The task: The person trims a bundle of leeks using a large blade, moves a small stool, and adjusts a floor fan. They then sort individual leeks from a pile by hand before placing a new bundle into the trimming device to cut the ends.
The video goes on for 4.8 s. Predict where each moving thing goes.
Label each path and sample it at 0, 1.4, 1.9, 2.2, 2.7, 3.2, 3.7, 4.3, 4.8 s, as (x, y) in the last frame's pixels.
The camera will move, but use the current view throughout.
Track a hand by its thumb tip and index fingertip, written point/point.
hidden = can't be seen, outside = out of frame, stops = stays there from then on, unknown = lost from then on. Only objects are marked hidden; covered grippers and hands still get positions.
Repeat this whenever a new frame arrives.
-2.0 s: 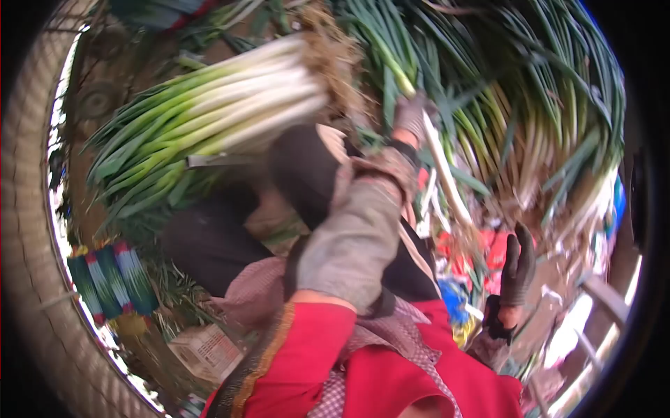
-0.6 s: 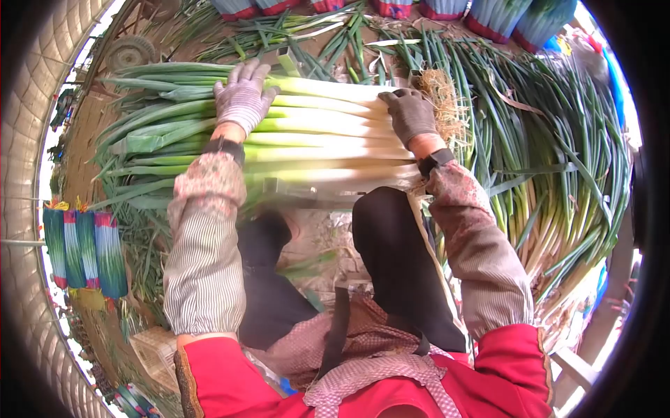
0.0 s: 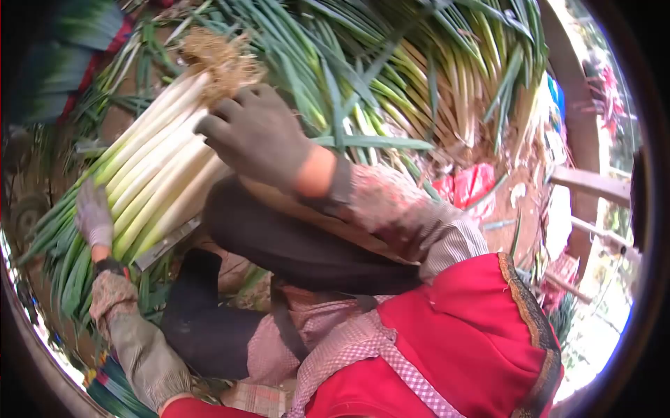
small bunch of leeks: hidden (380, 126) (389, 116) (399, 122) (459, 158) (531, 179) (362, 93) hidden hidden
long leek with white stalk: hidden hidden hidden hidden hidden hidden hidden (373, 97) (384, 89)
left hand: (102, 189)/(89, 177) (83, 154)/(72, 133) (405, 52)/(388, 43) (396, 121)/(388, 132) (444, 122)/(440, 126) (553, 172)/(546, 152) (363, 101)/(349, 106) (381, 103)/(378, 104) (397, 98)/(386, 96)
right hand: (224, 137)/(211, 130) (409, 173)/(410, 172) (423, 160)/(432, 153) (441, 189)/(444, 171) (500, 254)/(504, 228) (507, 241)/(510, 229) (402, 140)/(399, 133) (425, 181)/(413, 167) (454, 191)/(434, 199)

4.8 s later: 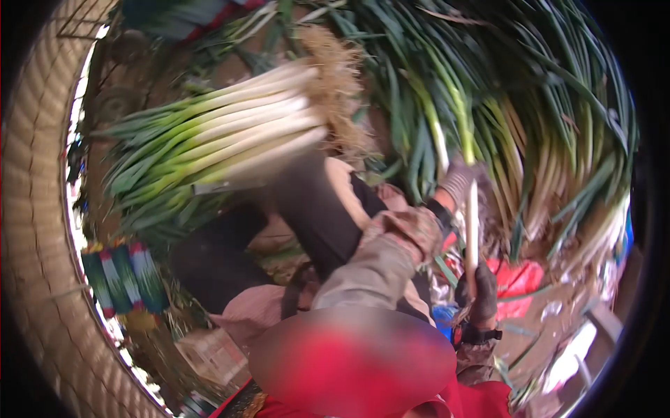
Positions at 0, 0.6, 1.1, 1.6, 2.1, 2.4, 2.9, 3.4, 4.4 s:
long leek with white stalk: (467, 146) (458, 133) (448, 160) (464, 165) (484, 184) (468, 101) (191, 100) (214, 97) (219, 89)
left hand: (478, 160)/(470, 154) (474, 141)/(468, 134) (454, 170)/(443, 156) (479, 170)/(475, 167) (494, 180)/(493, 177) (475, 80)/(462, 33) (156, 107)/(154, 104) (188, 104)/(183, 99) (196, 116)/(188, 96)
right hand: (482, 271)/(462, 269) (485, 261)/(478, 262) (517, 178)/(524, 164) (457, 241)/(460, 232) (449, 327)/(454, 314) (466, 278)/(467, 257) (275, 72)/(263, 63) (287, 65)/(278, 53) (263, 82)/(267, 68)

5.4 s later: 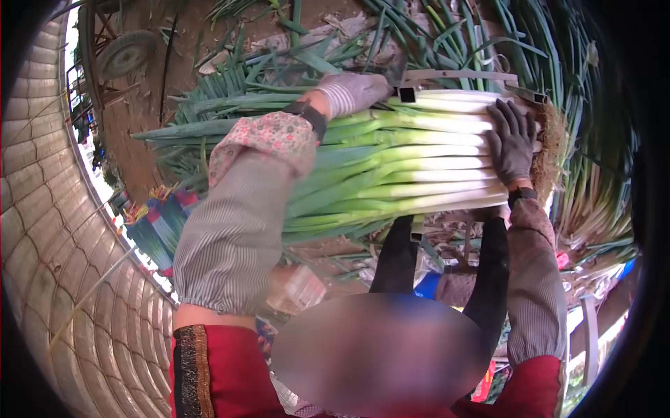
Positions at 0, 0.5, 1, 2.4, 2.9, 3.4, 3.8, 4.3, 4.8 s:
leek with loose white skin: hidden hidden hidden hidden hidden hidden hidden (600, 210) (583, 209)
left hand: (386, 93)/(378, 93) (335, 78)/(331, 76) (272, 126)/(274, 124) (395, 121)/(381, 96) (396, 127)/(382, 100) (385, 124)/(373, 95) (365, 122)/(352, 96) (345, 119)/(331, 96) (334, 119)/(324, 99)
right hand: (491, 130)/(493, 107) (491, 129)/(494, 105) (491, 129)/(493, 104) (491, 142)/(499, 119) (486, 159)/(501, 135) (503, 171)/(514, 149) (588, 215)/(586, 211) (590, 209)/(598, 220) (572, 209)/(576, 215)

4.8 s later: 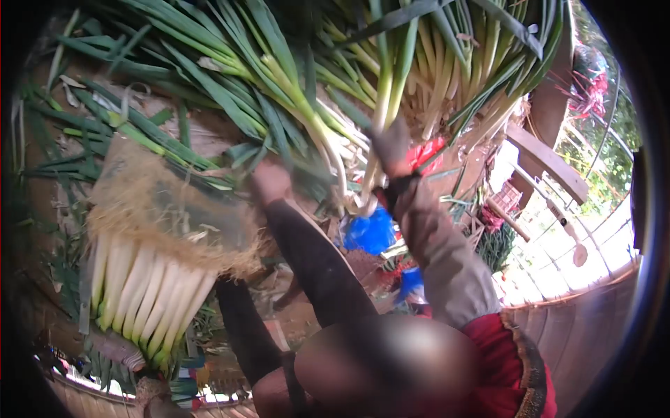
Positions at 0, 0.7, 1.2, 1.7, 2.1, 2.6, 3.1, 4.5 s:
leek with loose white skin: (392, 107) (361, 342) outside (108, 333) (106, 325) (104, 327) (102, 327) (108, 312)
thick leek with green leaves: (381, 99) (278, 276) outside (96, 327) (96, 317) (93, 313) (91, 305) (95, 295)
left hand: (101, 326)/(88, 322) (107, 325)/(85, 320) (108, 331)/(88, 328) (109, 332)/(90, 329) (127, 368)/(114, 361) (100, 341)/(84, 332) (93, 327)/(81, 318) (97, 320)/(85, 312)
right hand: (371, 125)/(386, 122) (382, 370)/(378, 344) outside (116, 318)/(94, 312) (106, 304)/(89, 300) (101, 277)/(91, 267) (114, 321)/(100, 312) (101, 282)/(92, 272)

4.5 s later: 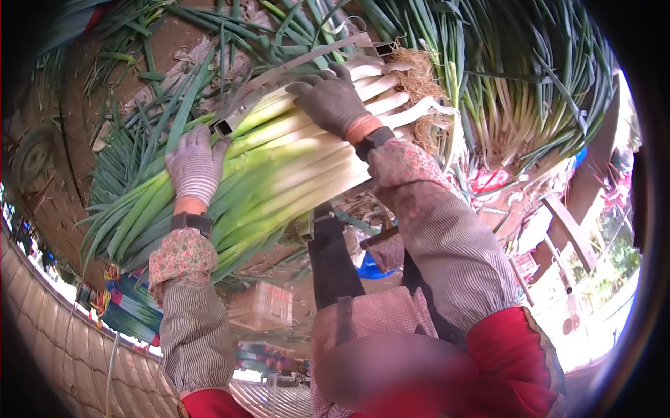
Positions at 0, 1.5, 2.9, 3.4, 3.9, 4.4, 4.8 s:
leek with loose white skin: (281, 130) (354, 129) (491, 42) (440, 42) stops
left hand: (224, 142)/(206, 131) (180, 231)/(146, 201) (225, 139)/(218, 128) (187, 106)/(175, 89) (166, 318)/(159, 317) (201, 162)/(182, 145) (202, 139)/(191, 129)
right hand: (300, 101)/(294, 89) (465, 173)/(455, 162) (494, 153)/(494, 142) (298, 99)/(297, 82) stops

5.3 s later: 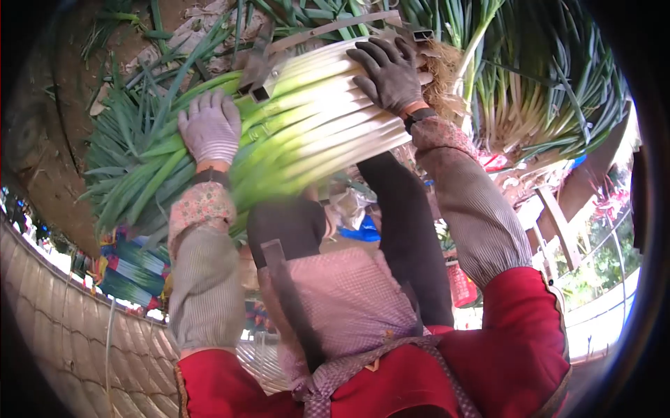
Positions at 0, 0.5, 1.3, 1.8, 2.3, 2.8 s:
large hinged metal blade: (254, 65) (254, 65) (247, 59) (223, 27) (268, 239) (328, 283)
left hand: (227, 103)/(219, 91) (227, 99)/(220, 91) (227, 97)/(222, 96) (227, 97)/(220, 95) (234, 96)/(225, 86) (225, 81)/(217, 61)
right hand: (357, 77)/(353, 52) (290, 44)/(293, 28) (234, 59)/(251, 48) (221, 53)/(241, 47) (271, 210)/(260, 186) (319, 289)/(298, 261)

